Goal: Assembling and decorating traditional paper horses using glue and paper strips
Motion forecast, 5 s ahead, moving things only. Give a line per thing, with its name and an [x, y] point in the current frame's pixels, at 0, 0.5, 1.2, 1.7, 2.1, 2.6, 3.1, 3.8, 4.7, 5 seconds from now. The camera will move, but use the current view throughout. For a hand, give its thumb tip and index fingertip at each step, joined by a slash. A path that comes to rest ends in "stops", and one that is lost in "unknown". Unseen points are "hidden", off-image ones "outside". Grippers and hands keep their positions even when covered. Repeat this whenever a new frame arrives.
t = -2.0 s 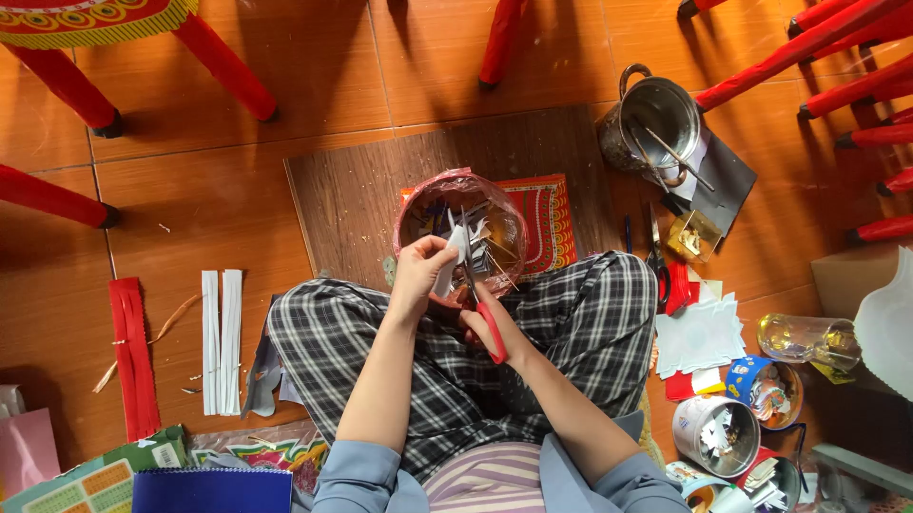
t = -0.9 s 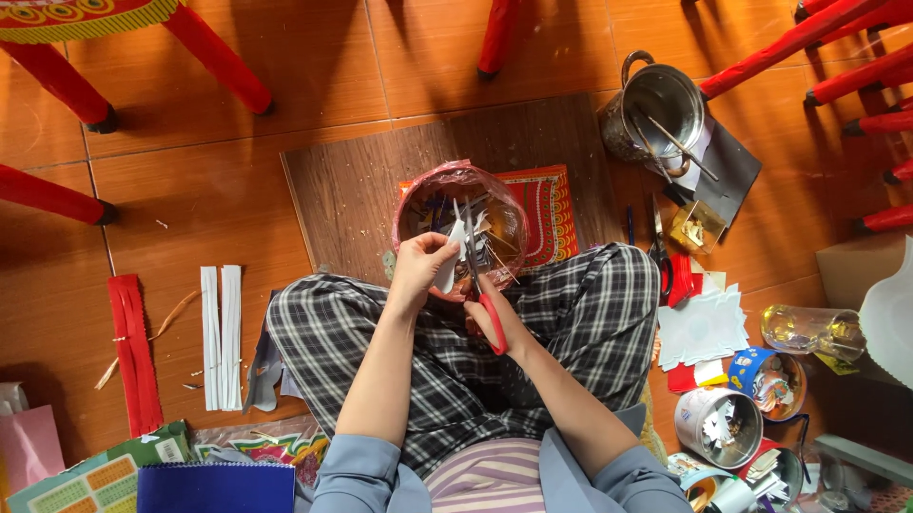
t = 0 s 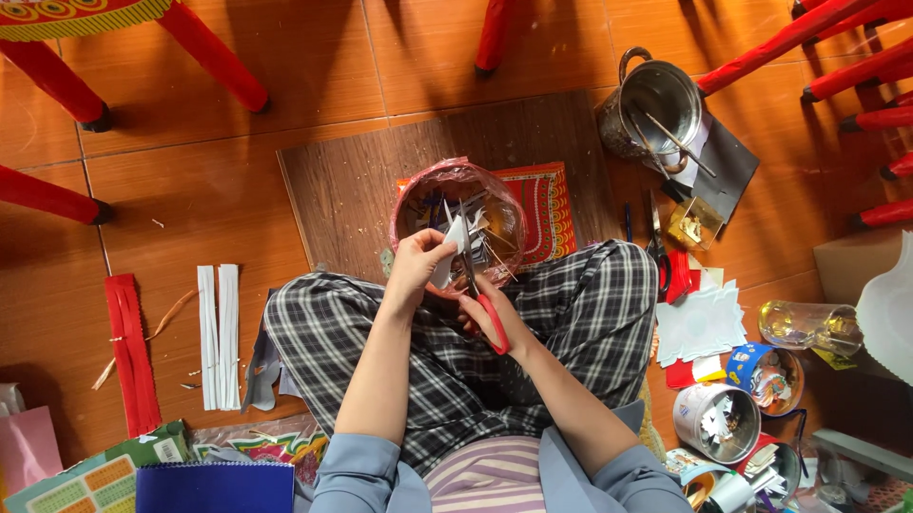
red-handled scissors: [475, 285] [477, 285] [474, 281] [475, 281] [478, 282] [477, 279] [493, 270] [474, 280] [478, 280] [482, 282]
white paper cutout: [452, 248] [455, 251] [457, 243] [456, 238] [461, 250] [459, 246] [474, 238] [464, 217] [470, 219] [471, 218]
right hand: [459, 296]/[453, 287] [468, 309]/[463, 300] [457, 292]/[455, 286] [457, 293]/[455, 286] [467, 297]/[464, 287] [462, 294]/[457, 285] [476, 287]/[473, 281] [460, 295]/[458, 283] [462, 290]/[457, 284] [467, 296]/[462, 289]

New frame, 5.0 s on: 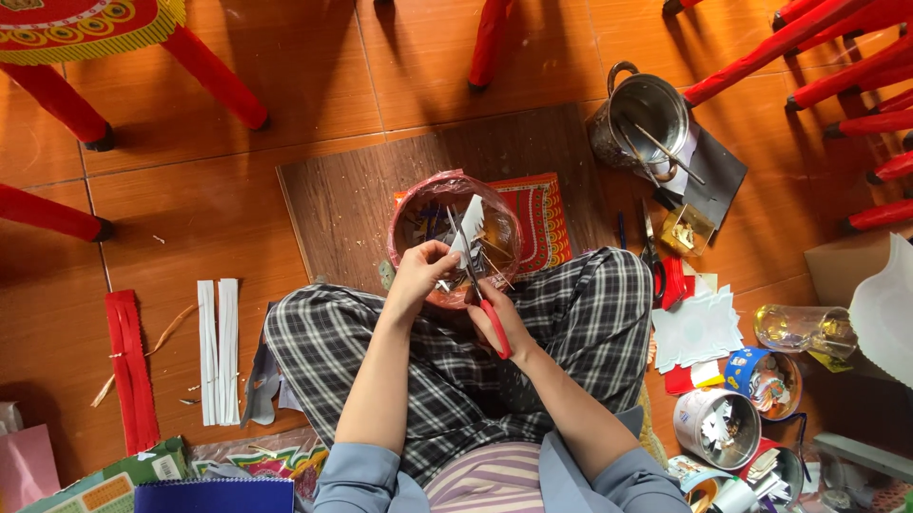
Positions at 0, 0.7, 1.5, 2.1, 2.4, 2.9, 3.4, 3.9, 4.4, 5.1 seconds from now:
white paper cutout: [466, 228] [453, 211] [447, 211] [462, 216] [463, 218] [465, 217] [467, 222] [469, 222] [448, 211] [463, 218]
left hand: [461, 255]/[455, 256] [456, 239]/[452, 242] [452, 237]/[446, 240] [458, 246]/[455, 249] [460, 245]/[458, 250] [464, 249]/[460, 252] [461, 252]/[457, 253] [463, 253]/[458, 253] [450, 239]/[448, 241] [464, 248]/[462, 251]

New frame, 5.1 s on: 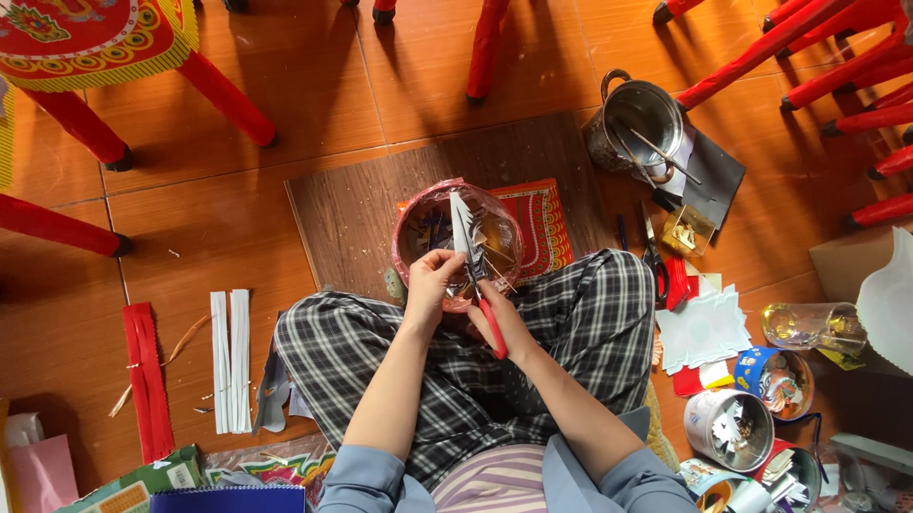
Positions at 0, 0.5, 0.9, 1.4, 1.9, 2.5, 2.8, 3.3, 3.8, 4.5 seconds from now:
red-handled scissors: [478, 291] [479, 292] [483, 291] [477, 292] [477, 293] [494, 281] [492, 247] [479, 262] [482, 264] [473, 282]
white paper cutout: [461, 224] [468, 226] [466, 226] [460, 229] [463, 229] [441, 216] [455, 226] [420, 231] [418, 228] [452, 244]
left hand: [463, 253]/[461, 256] [466, 257]/[462, 258] [464, 258]/[460, 256] [467, 256]/[464, 258] [466, 259]/[462, 260] [446, 243]/[445, 244] [458, 252]/[453, 249] [412, 231]/[408, 235] [417, 231]/[409, 230] [449, 245]/[440, 242]
right hand: [465, 310]/[458, 293] [469, 308]/[460, 295] [473, 311]/[465, 293] [471, 309]/[465, 285] [463, 308]/[458, 294] [480, 296]/[476, 283] [465, 265]/[473, 242] [464, 280]/[466, 251] [465, 289]/[463, 264] [470, 307]/[460, 283]

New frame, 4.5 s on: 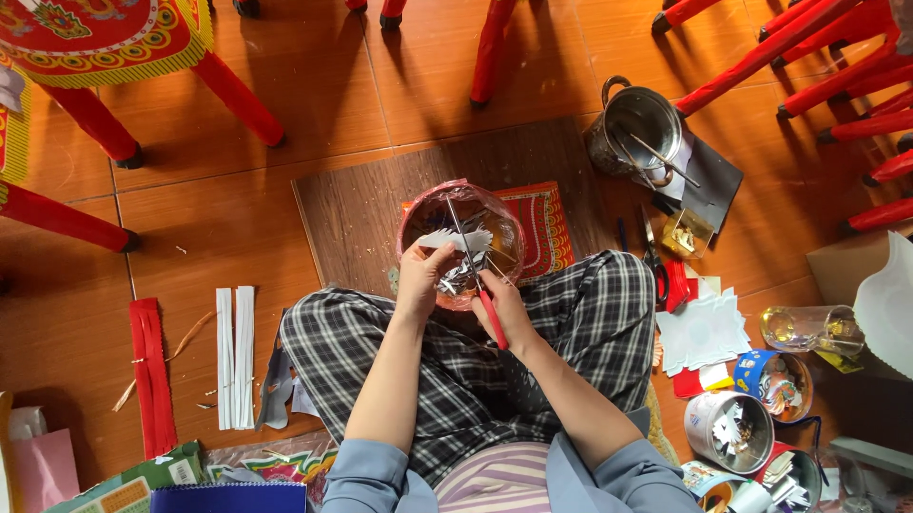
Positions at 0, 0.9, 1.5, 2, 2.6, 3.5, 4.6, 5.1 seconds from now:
red-handled scissors: [476, 279] [482, 290] [479, 288] [478, 286] [479, 289] [481, 289] [520, 287] [571, 188]
white paper cutout: [456, 241] [457, 252] [476, 255] [484, 258] [480, 253] [481, 262] [430, 278] [437, 284]
left hand: [454, 242]/[445, 239] [453, 251]/[445, 246] [449, 242]/[444, 246] [460, 249]/[455, 253] [454, 243]/[451, 249] [459, 247]/[456, 253] [434, 232]/[426, 232] [442, 246]/[443, 235]
right hand: [474, 304]/[464, 281] [478, 308]/[470, 300] [471, 303]/[467, 292] [475, 306]/[467, 280] [468, 307]/[458, 287] [486, 310]/[474, 297] [529, 310]/[535, 283] [586, 208]/[592, 191]

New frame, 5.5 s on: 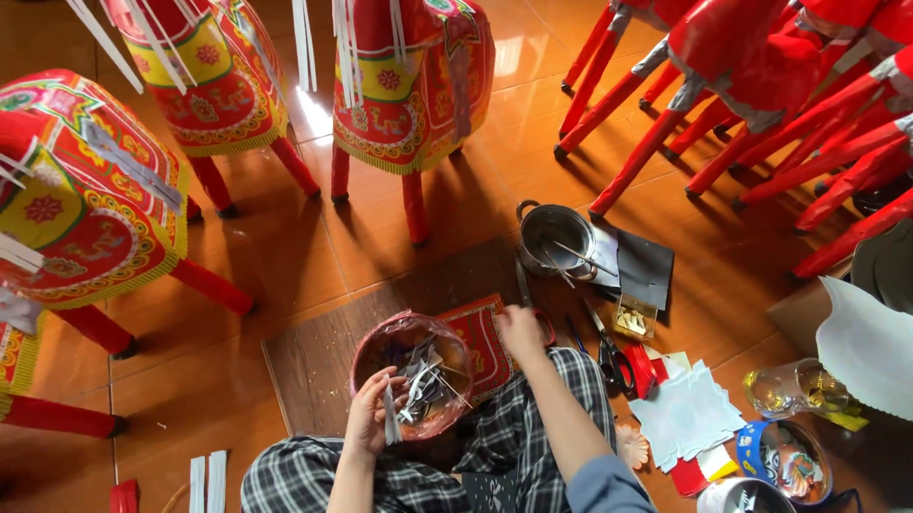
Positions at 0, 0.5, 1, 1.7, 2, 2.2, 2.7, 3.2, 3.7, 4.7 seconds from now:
white paper cutout: [391, 413] [345, 420] [364, 406] [439, 386] [426, 410] [422, 438] [417, 449] [419, 454] [404, 447] [422, 434]
red plastic-lined scrap basket: [412, 376] [448, 332] [726, 298] [731, 310] stops
left hand: [389, 379]/[395, 370] [329, 396]/[334, 380] [359, 381]/[367, 373] [429, 372]/[425, 356] [435, 421]/[419, 394] [432, 450]/[420, 422] [421, 456]/[418, 436] [406, 451]/[406, 443] [391, 440]/[394, 436] [419, 435]/[416, 419]
right hand: [499, 315]/[503, 313] [527, 344]/[523, 344] [723, 334]/[718, 332] [476, 391]/[467, 361] [427, 439]/[424, 430] [427, 455]/[423, 431] [429, 461]/[418, 432] [427, 455]/[419, 451] [421, 452]/[429, 459] outside

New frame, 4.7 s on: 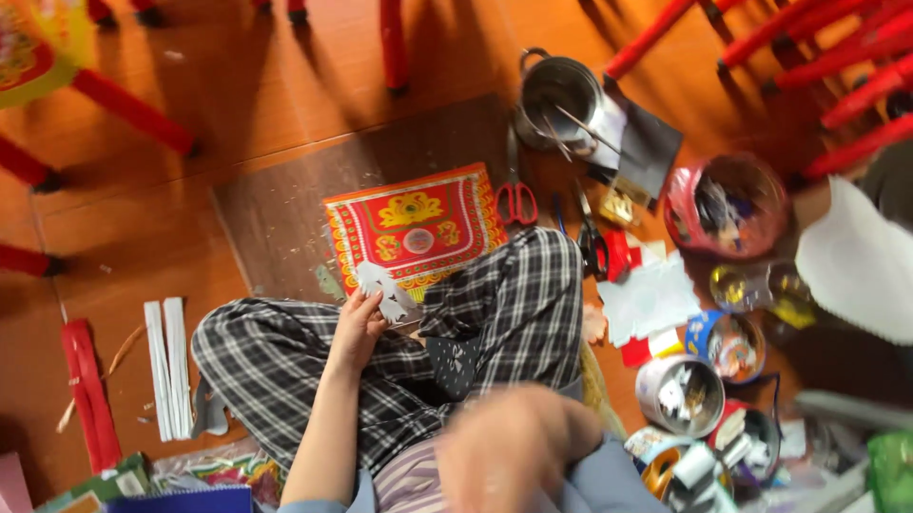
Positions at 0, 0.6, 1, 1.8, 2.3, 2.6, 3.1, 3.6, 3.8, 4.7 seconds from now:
white paper cutout: [385, 292] [471, 257] [693, 377] [682, 391] [684, 390] [700, 384] [374, 249] [361, 242] [360, 240] [370, 264]
decorated red paper horse: [391, 37] [391, 37] [391, 37] [391, 37] [391, 37] [391, 37] [391, 37] outside outside [273, 43]
left hand: [382, 293]/[380, 278] [399, 302]/[407, 292] [406, 304]/[413, 299] [404, 308]/[411, 303] [402, 306]/[409, 300] [394, 309]/[400, 301] [382, 255]/[395, 256] [351, 232]/[360, 239] [349, 236]/[360, 227] [367, 263]/[370, 257]
right hand: [579, 486]/[522, 496] [481, 275]/[479, 267] [703, 385]/[706, 400] [690, 395]/[696, 401] [697, 395]/[702, 407] [716, 403]/[715, 405] [377, 262]/[371, 268] [367, 40]/[414, 11] [349, 24]/[386, 12] [372, 205]/[366, 184]

